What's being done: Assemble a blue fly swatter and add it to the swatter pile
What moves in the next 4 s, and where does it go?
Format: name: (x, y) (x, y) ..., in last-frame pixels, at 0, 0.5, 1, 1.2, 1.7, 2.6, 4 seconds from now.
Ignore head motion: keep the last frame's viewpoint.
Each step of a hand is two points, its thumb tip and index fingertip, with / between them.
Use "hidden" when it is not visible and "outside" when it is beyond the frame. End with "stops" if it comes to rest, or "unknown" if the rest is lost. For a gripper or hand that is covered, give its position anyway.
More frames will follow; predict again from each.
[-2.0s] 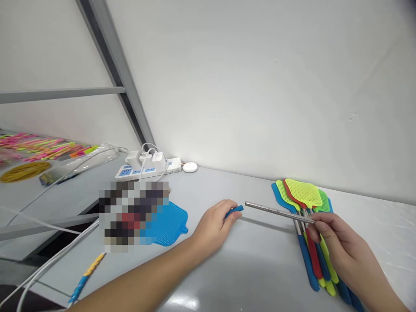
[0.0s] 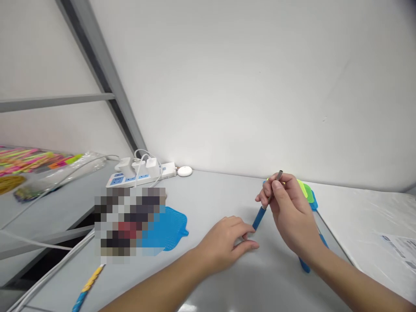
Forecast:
blue handle grip: (259, 217) (232, 206) (230, 206) (232, 206) (232, 206) (255, 217) (278, 226)
telescopic metal rod: (274, 185) (242, 179) (237, 184) (240, 184) (240, 184) (288, 189) (293, 192)
left hand: (258, 246)/(257, 237) (236, 217)/(230, 215) (231, 220)/(228, 215) (231, 219)/(228, 215) (231, 217)/(229, 214) (250, 231)/(240, 236) (257, 255)/(244, 254)
right hand: (277, 182)/(272, 184) (234, 169)/(242, 188) (230, 178)/(236, 196) (234, 177)/(241, 194) (234, 179)/(238, 198) (291, 172)/(288, 194) (286, 197)/(271, 207)

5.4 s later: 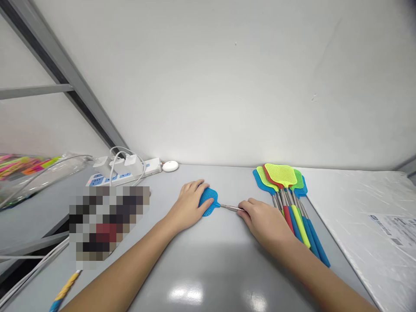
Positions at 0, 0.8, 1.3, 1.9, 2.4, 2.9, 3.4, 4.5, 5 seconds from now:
telescopic metal rod: (232, 208) (230, 207) (228, 209) (235, 209) (228, 217) (230, 215) (228, 218) (239, 213) (235, 214)
blue mesh swatter head: (205, 201) (202, 200) (202, 212) (197, 225) (195, 219) (195, 218) (196, 219) (207, 201) (207, 191)
left hand: (212, 199)/(211, 187) (207, 192)/(205, 182) (206, 193)/(207, 186) (220, 227)/(207, 205) (217, 216)/(206, 206) (216, 217)/(205, 205) (217, 215)/(202, 210) (216, 205)/(219, 200) (212, 195)/(205, 181)
right hand: (242, 210)/(242, 214) (240, 210)/(241, 214) (238, 212)/(237, 214) (244, 212)/(246, 218) (242, 218)/(240, 222) (243, 216)/(240, 218) (243, 219)/(239, 222) (242, 216)/(252, 229) (239, 214)/(235, 229)

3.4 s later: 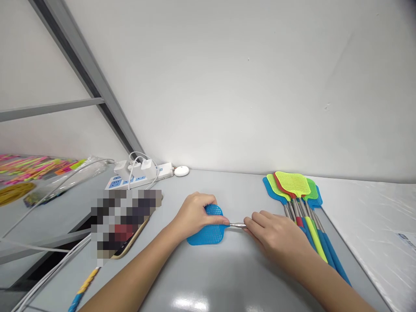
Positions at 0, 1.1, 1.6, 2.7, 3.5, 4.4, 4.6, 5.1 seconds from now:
telescopic metal rod: (239, 225) (249, 220) (246, 222) (235, 221) (223, 208) (304, 273) (274, 304) (259, 272)
blue mesh swatter head: (206, 224) (218, 207) (218, 197) (211, 188) (169, 185) (150, 187) (92, 223) outside
left hand: (227, 222)/(212, 215) (227, 211)/(229, 207) (223, 201)/(216, 187) (233, 211)/(243, 218) (231, 208)/(240, 213) (259, 254)/(272, 251) outside (242, 275)/outside
right hand: (254, 227)/(250, 230) (253, 224)/(263, 238) (250, 222)/(245, 237) (238, 220)/(231, 232) (247, 221)/(255, 235) outside outside outside

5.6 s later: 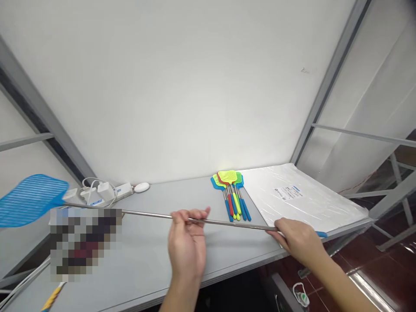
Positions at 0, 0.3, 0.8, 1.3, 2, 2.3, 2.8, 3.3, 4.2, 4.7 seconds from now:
blue handle grip: (313, 234) hidden hidden hidden (233, 239) (227, 254) (226, 222) (249, 206) hidden hidden
telescopic metal rod: (176, 218) (173, 216) (167, 209) (189, 224) (210, 230) (209, 231) (218, 205) (242, 188) (194, 200) (177, 199)
blue mesh swatter head: (29, 201) (20, 198) (39, 178) (72, 217) (174, 215) (186, 196) (197, 179) (236, 172) (181, 191) (157, 197)
bunch of colorful fly swatters: (231, 194) (231, 194) (231, 194) (231, 194) (231, 194) (231, 194) (231, 194) (231, 194) (191, 207) (177, 205)
left hand: (172, 211)/(185, 221) (168, 210)/(182, 220) (196, 212)/(210, 219) (118, 221)/(139, 210) (189, 215)/(207, 217) (195, 207)/(212, 219) (207, 187)/(218, 200) (223, 191)/(225, 194) (201, 227)/(202, 224) (186, 207)/(179, 192)
right hand: (271, 232)/(280, 235) (284, 229)/(294, 234) (242, 230)/(253, 234) (252, 233)/(258, 234) (220, 238)/(228, 243) (219, 233)/(222, 260) (221, 220)/(221, 229) (242, 189)/(240, 192) (196, 213)/(196, 201) (181, 206)/(178, 199)

